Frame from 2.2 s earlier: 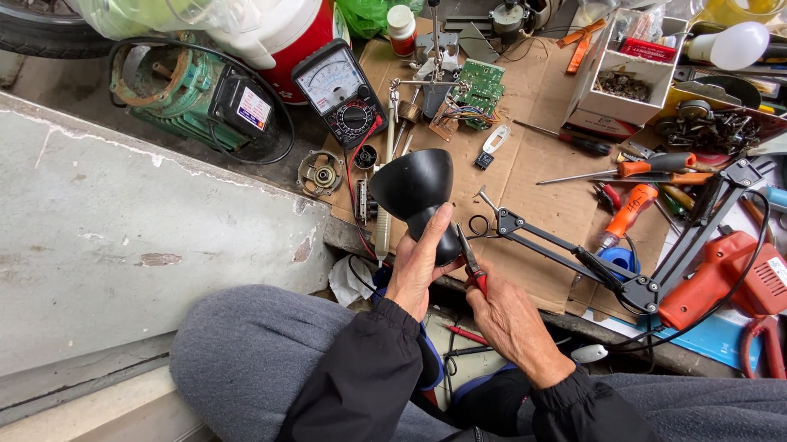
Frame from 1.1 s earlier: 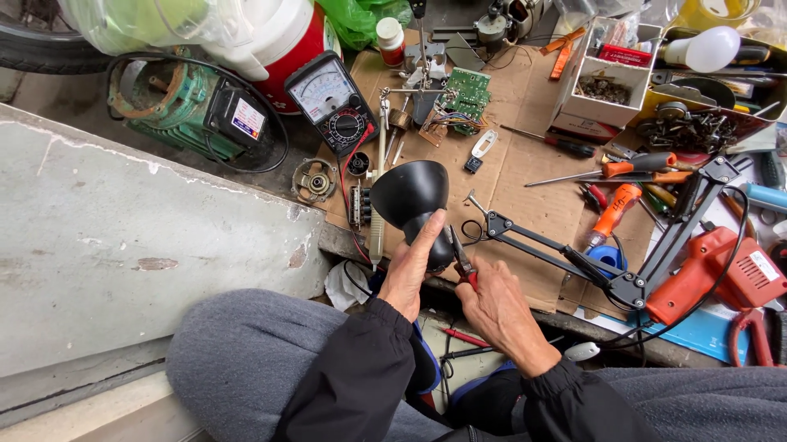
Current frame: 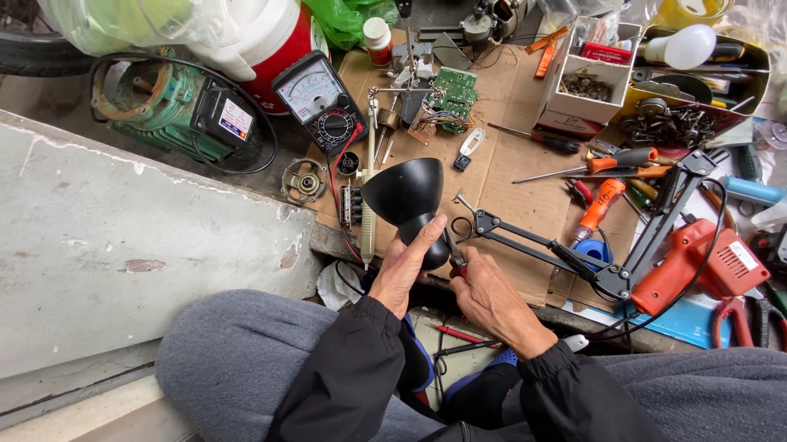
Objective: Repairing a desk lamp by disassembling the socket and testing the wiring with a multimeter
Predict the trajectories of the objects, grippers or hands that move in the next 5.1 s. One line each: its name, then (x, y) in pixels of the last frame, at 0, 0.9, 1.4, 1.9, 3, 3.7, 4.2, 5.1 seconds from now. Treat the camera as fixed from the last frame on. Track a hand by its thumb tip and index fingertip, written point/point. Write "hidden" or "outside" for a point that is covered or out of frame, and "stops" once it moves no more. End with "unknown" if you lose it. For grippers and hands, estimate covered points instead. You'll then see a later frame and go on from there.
black lamp shade: (408, 205) (408, 204) (399, 202) (399, 202) (404, 196) (422, 200) (418, 198) (392, 207)
left hand: (444, 220)/(434, 232) (447, 215)/(437, 230) (444, 210)/(424, 220) (434, 209)/(428, 223) (444, 211)/(436, 213) (468, 231)/(453, 224) (460, 224)/(449, 221) (389, 215)/(425, 217)
right hand: (453, 278)/(452, 261) (449, 268)/(451, 265) (454, 264)/(457, 260) (447, 268)/(455, 261) (457, 299)/(449, 281) (472, 297)/(466, 287) (460, 299)/(457, 281) (444, 290)/(471, 256)

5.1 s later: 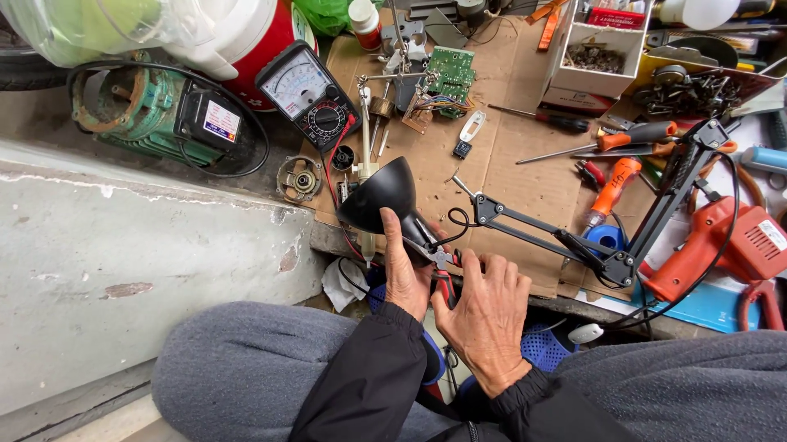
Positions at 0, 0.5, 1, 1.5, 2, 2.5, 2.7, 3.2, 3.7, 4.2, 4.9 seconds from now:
black lamp shade: (384, 206) (391, 202) (398, 201) (390, 201) (403, 204) (409, 201) (406, 199) (382, 191) (393, 192) (407, 199) (412, 184)
red-handled needle-nose pliers: (441, 273) (440, 278) (453, 276) (456, 262) (460, 261) (465, 267) (465, 262) (465, 285) (548, 213) stops
small black cord clip: hidden hidden hidden hidden hidden hidden hidden hidden hidden (438, 213) (446, 193)
left hand: (380, 215)/(419, 214) (374, 216)/(423, 217) (390, 209)/(427, 226) (418, 212)/(406, 211) (419, 202)/(423, 230) (430, 208)/(423, 229) (428, 207)/(418, 226) (394, 199)/(405, 210) (409, 201)/(412, 223) (423, 221)/(395, 180) (419, 194)/(395, 177)
right hand: (441, 291)/(468, 254) (441, 294)/(462, 257) (444, 291)/(454, 270) (444, 285)/(439, 282) (448, 284)/(440, 276) (459, 296)/(454, 300) (462, 295)/(461, 303) (477, 314)/(455, 301) (471, 227)/(468, 186) (445, 212)/(438, 220) (455, 201)/(448, 208)

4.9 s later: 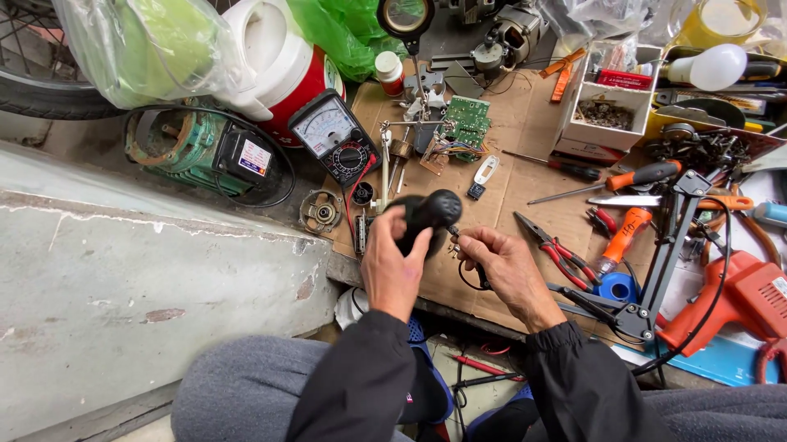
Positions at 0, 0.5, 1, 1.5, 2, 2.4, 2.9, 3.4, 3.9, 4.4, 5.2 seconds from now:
black lamp shade: (421, 221) (409, 230) (408, 232) (409, 234) (409, 235) (407, 236) (406, 237) (406, 238) (407, 238) (405, 234) (425, 248)
small black cord clip: (454, 231) (448, 232) (445, 233) (445, 233) (447, 236) (448, 239) (446, 239) (443, 239) (440, 240) (437, 241) hidden
left hand: (427, 231)/(404, 213) (448, 235)/(451, 228) (446, 241)/(448, 236) (446, 241)/(449, 235) (445, 242)/(452, 238) (445, 244)/(452, 237) (446, 246)/(451, 240) (443, 250)/(451, 244) (442, 252)/(444, 247) (437, 247)/(440, 243) (453, 262)/(452, 256)
right hand: (462, 239)/(455, 245) (454, 238)/(449, 247) (454, 240)/(451, 238) (452, 240)/(451, 231) (448, 242)/(452, 236) (456, 248)/(455, 240) (454, 244)/(454, 248) (444, 241)/(445, 254) (450, 246)/(453, 255) (441, 246)/(442, 249) (466, 255)/(461, 259)

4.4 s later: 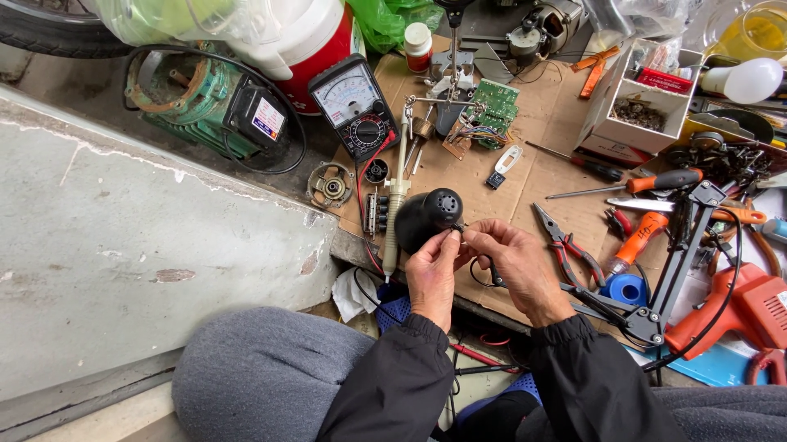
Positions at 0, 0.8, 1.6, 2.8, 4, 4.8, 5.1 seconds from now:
black lamp shade: (425, 219) (436, 236) (442, 231) (440, 219) (484, 196) (511, 232) (493, 224)
left hand: (459, 235)/(459, 231) (464, 252)/(462, 245) (467, 254)/(464, 250) (441, 249)/(437, 240) (472, 217)/(485, 174) (514, 193)/(522, 168) (476, 220)/(476, 211)
right hand: (466, 234)/(465, 238) (479, 246)/(472, 249) (478, 249)/(472, 248) (481, 235)/(478, 232) (504, 229)/(498, 217) (505, 256)/(529, 209) (503, 260)/(529, 212)

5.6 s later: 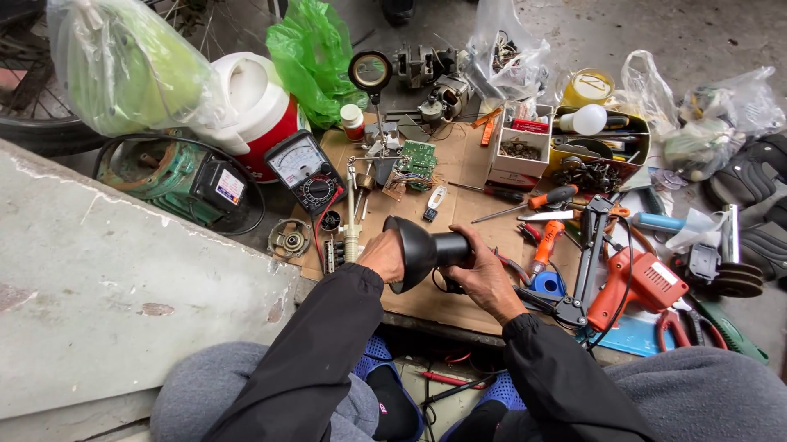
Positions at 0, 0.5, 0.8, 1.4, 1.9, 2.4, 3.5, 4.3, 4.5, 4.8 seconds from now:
black lamp shade: (421, 253) (412, 215) (431, 213) (435, 222) (457, 241) (462, 235) (452, 253) (466, 255) (481, 245) (483, 239)
black articulated lamp arm: (569, 309) (591, 302) (645, 282) (625, 270) (612, 264) (587, 269) stops
white lamp socket: hidden hidden hidden (431, 242) (455, 260) (465, 261) (446, 322) (447, 310) (454, 309) (473, 302)
left hand: (428, 266)/(421, 243) (428, 217)/(428, 207) (445, 203)/(445, 199) (439, 205)/(429, 209) (451, 235)/(453, 230) (471, 229)/(470, 232) (447, 285)/(446, 294) (446, 267)/(453, 275) (456, 266)/(466, 271) (464, 270)/(475, 264)
right hand: (438, 271)/(449, 224) (488, 270)/(485, 238) (540, 224)/(539, 202) (544, 202)/(552, 177) (533, 207)/(550, 167) (495, 248)/(496, 227) (477, 273)/(470, 285) (497, 274)/(495, 256) (512, 264)/(510, 246) (517, 257)/(521, 234)

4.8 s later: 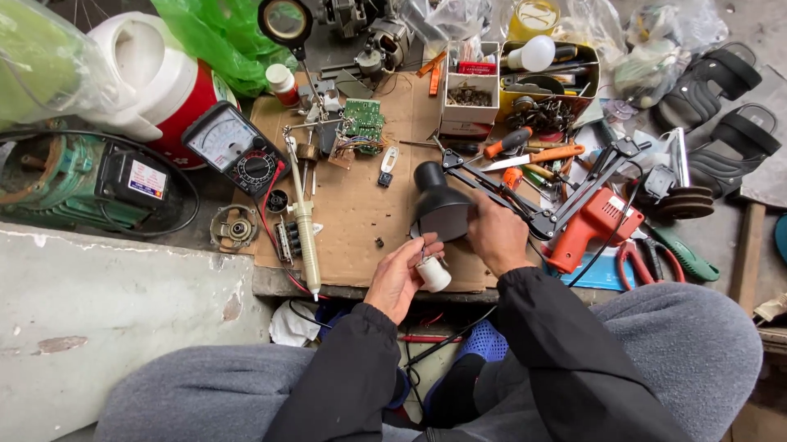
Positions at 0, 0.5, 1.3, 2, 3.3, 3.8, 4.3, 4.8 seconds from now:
black lamp shade: (439, 204) (416, 206) stops
white lamp socket: (433, 274) (434, 263) (437, 259) (426, 252) (424, 254) (421, 255) (417, 258) (405, 255)
left hand: (420, 242)/(431, 234) (413, 239)/(425, 229) (415, 234)/(420, 242) (408, 225)/(423, 237) (395, 232)/(414, 235) (420, 263)/(402, 250) (424, 255)/(404, 252) (410, 265)/(398, 257)
right hand: (474, 220)/(477, 195) (421, 276)/(441, 247) (431, 273)/(434, 252) (419, 270)/(427, 237) (418, 275)/(425, 243) (412, 271)/(425, 247) (413, 274)/(422, 246) (424, 285)/(429, 258)

